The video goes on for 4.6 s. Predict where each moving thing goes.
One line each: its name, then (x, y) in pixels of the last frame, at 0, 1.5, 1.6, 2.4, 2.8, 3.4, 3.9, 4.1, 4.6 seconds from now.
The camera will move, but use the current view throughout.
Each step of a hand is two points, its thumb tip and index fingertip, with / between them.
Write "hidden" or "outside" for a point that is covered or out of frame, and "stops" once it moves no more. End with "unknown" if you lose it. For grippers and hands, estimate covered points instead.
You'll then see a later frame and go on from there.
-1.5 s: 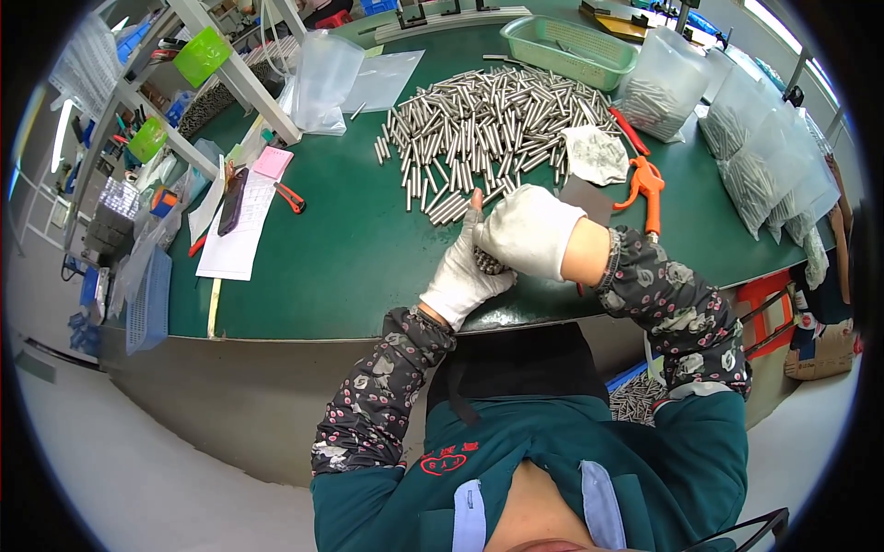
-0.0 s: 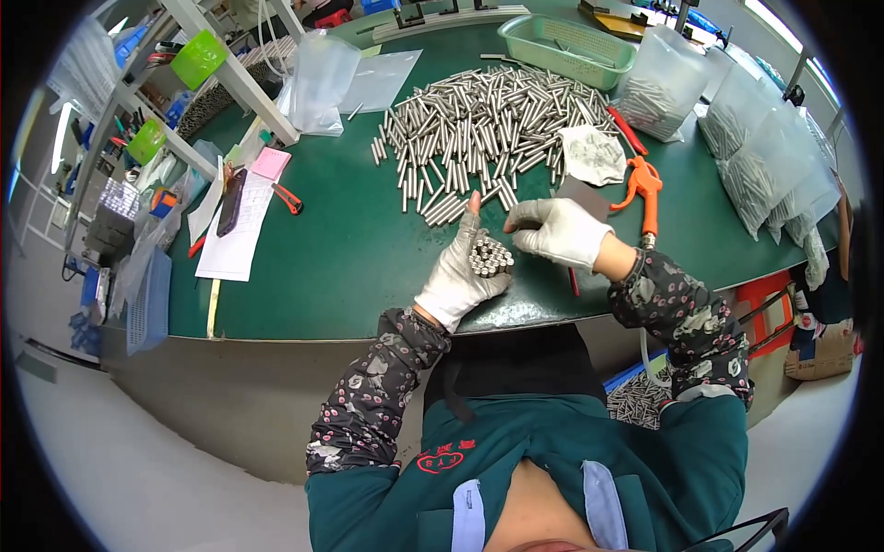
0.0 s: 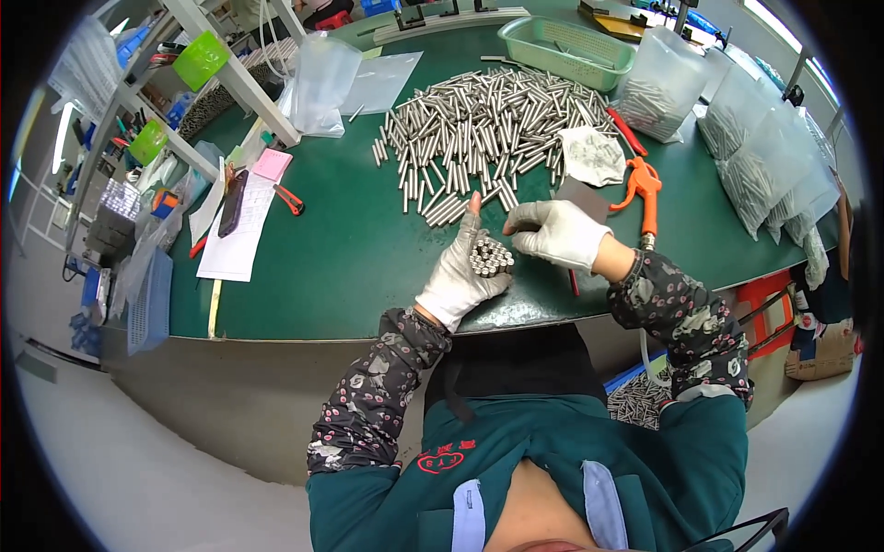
steel pin: hidden hidden hidden (509, 200) (532, 198) (531, 199) (532, 202) (535, 201) (569, 43)
left hand: (506, 285)/(472, 197) (509, 277)/(480, 194) (508, 277)/(480, 194) (509, 275)/(501, 235) (502, 279)/(494, 236) stops
right hand: (517, 241)/(510, 233) (498, 251)/(494, 242) (498, 251)/(494, 242) (509, 205)/(509, 195) (520, 215)/(525, 201) (517, 214)/(537, 199) (517, 215)/(542, 200) (519, 213)/(544, 199) (574, 45)/(578, 39)

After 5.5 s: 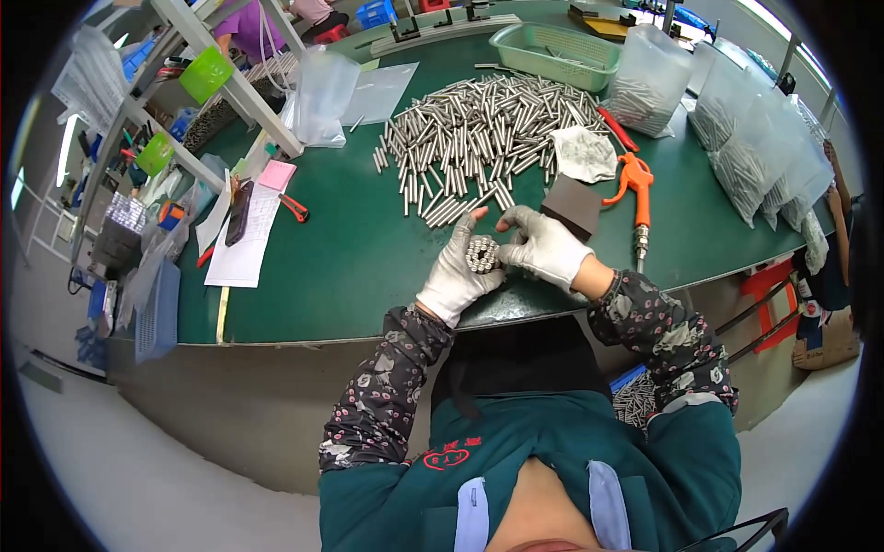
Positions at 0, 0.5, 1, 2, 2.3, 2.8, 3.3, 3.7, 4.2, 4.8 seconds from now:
bundle of steel pins: (482, 254) (477, 251) (484, 255) (496, 385) stops
orange air blow gun: (637, 177) (637, 177) (635, 175) (593, 381) (608, 389) (610, 373) (600, 371) (591, 376) (594, 378) (611, 376)
left hand: (504, 276)/(484, 209) (507, 277)/(467, 197) (500, 282)/(483, 204) (507, 398)/(503, 367) stops
right hand: (496, 255)/(498, 233) (487, 251)/(487, 243) (632, 190)/(656, 188) (599, 412)/(589, 389) (610, 416)/(599, 406) (618, 392)/(636, 381) (609, 394)/(631, 382) (603, 389)/(622, 375) (606, 393)/(626, 381) (621, 395)/(641, 383)

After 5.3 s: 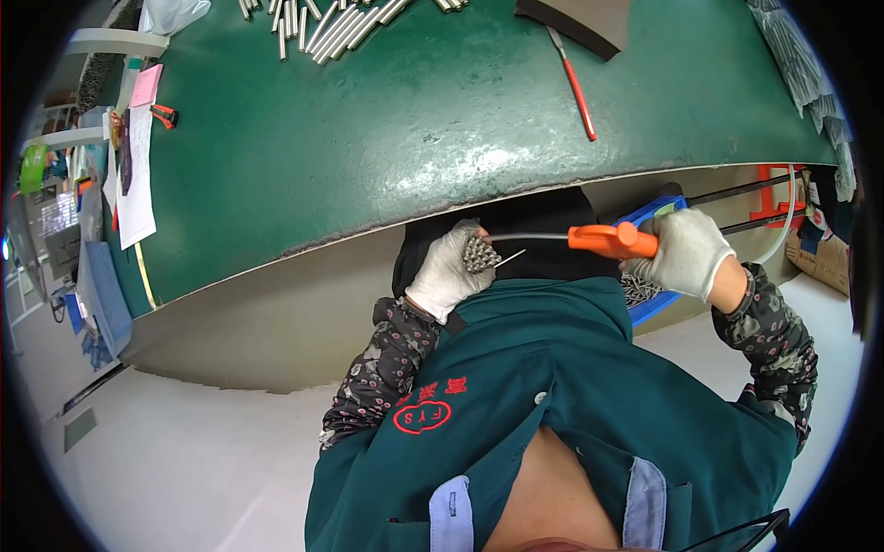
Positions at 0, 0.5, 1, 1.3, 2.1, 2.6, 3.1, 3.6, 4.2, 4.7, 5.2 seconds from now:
bundle of steel pins: (481, 255) (480, 256) (478, 255) (479, 256) (471, 251) (461, 252) (457, 252) (458, 252) (465, 253) (460, 242) (460, 243)
orange air blow gun: (610, 241) (600, 256) (620, 260) (607, 250) (637, 248) (739, 33) (683, 10) stops
left hand: (491, 270)/(488, 237) (493, 273)/(491, 235) (489, 270)/(486, 240) (490, 271)/(486, 243) (487, 266)/(481, 243) (477, 264)/(472, 245) (474, 262)/(467, 243) (473, 269)/(467, 251) (482, 268)/(473, 239) (482, 257)/(468, 221) (486, 248)/(465, 216)
right hand: (628, 267)/(647, 248) (621, 283)/(644, 261) (639, 280)/(661, 265) (626, 277)/(649, 260) (646, 283)/(662, 265) (738, 54)/(735, 58) (702, 61)/(714, 33) (670, 195)/(678, 186) (510, 253)/(508, 246) (479, 249)/(476, 231) (486, 203)/(455, 220)

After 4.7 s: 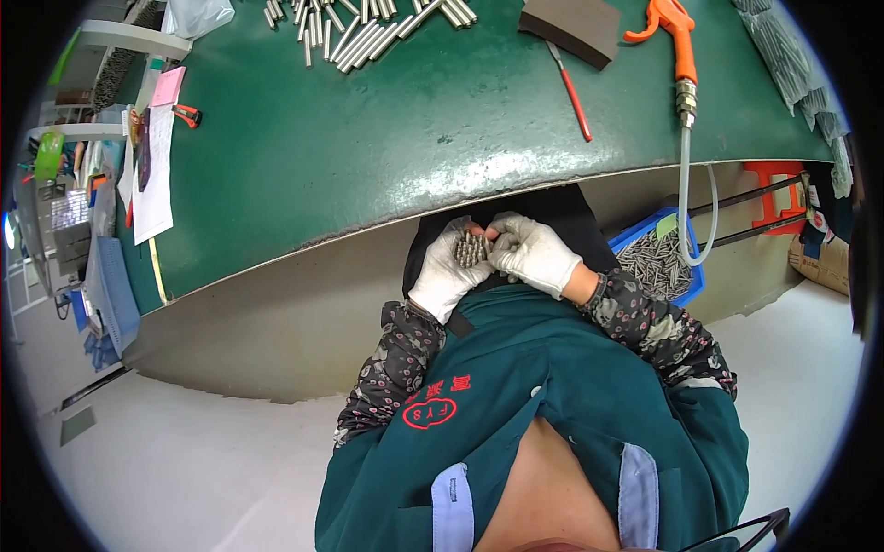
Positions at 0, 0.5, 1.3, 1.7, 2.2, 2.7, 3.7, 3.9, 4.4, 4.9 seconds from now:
bundle of steel pins: (471, 250) (472, 249) (397, 164) (417, 114) (419, 114) (421, 109) (417, 101) (418, 100) (420, 98) (420, 108)
left hand: (492, 265)/(479, 230) (496, 254)/(477, 223) (485, 174)/(403, 103) (457, 141)/(414, 67) (458, 136)/(402, 49) (452, 132)/(379, 43) (454, 123)/(356, 36) (456, 124)/(356, 37) (456, 123)/(355, 36) (452, 141)/(370, 33)
right hand: (489, 256)/(487, 240) (497, 212)/(467, 228) (483, 145)/(464, 116) (432, 139)/(428, 93) (438, 135)/(435, 96) (440, 129)/(436, 89) (441, 112)/(438, 85) (441, 113)/(437, 86) (443, 112)/(439, 84) (444, 124)/(441, 87)

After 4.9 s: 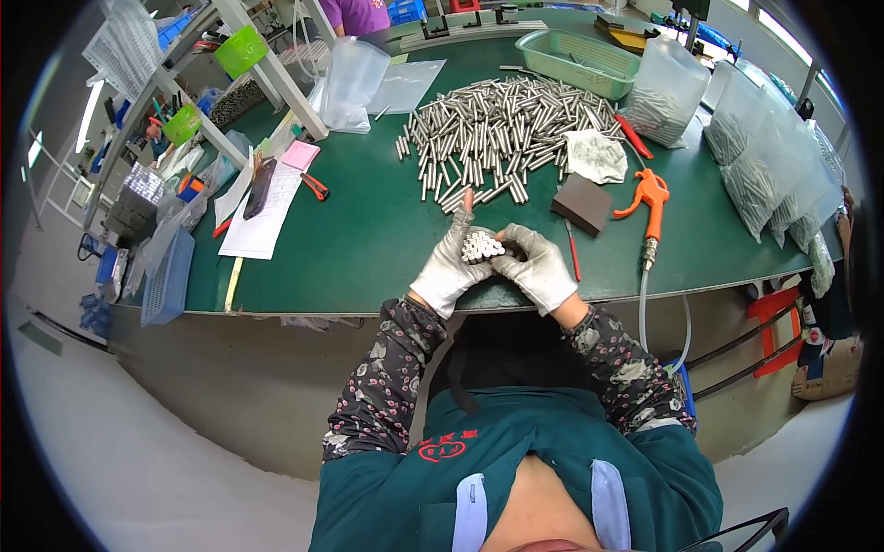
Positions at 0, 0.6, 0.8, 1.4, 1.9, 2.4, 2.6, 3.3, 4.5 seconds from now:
red-handled flat file: (573, 248) (573, 248) (573, 248) (573, 248) (573, 248) (573, 248) (573, 248) (567, 233) (527, 214)
right hand: (494, 261)/(497, 237) (494, 261)/(497, 238) (494, 261)/(497, 238) (494, 259)/(496, 237) (505, 260)/(503, 243) (504, 254)/(506, 243) (561, 215)/(575, 187) (594, 244)/(594, 240) (577, 224)/(541, 211)

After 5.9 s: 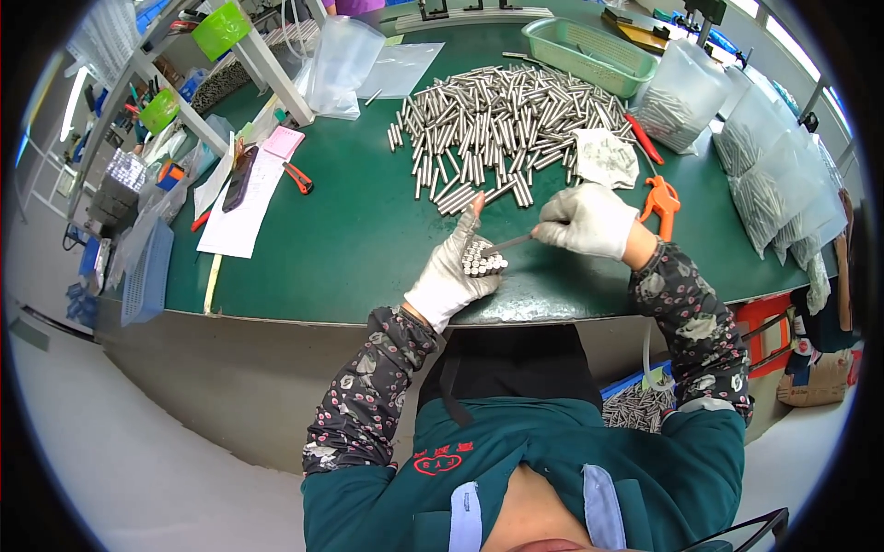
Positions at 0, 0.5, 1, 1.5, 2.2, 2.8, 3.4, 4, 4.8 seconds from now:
red-handled flat file: (526, 239) (541, 238) (524, 233) (528, 233) (546, 229) (540, 231) (501, 255) (500, 242) (507, 237)
right hand: (543, 232)/(553, 227) (549, 233)/(558, 228) (534, 231)/(546, 225) (540, 227)/(550, 223) (558, 222)/(567, 217) (551, 228)/(561, 222) (521, 244)/(531, 228) (526, 225)/(540, 212) (524, 232)/(530, 218)

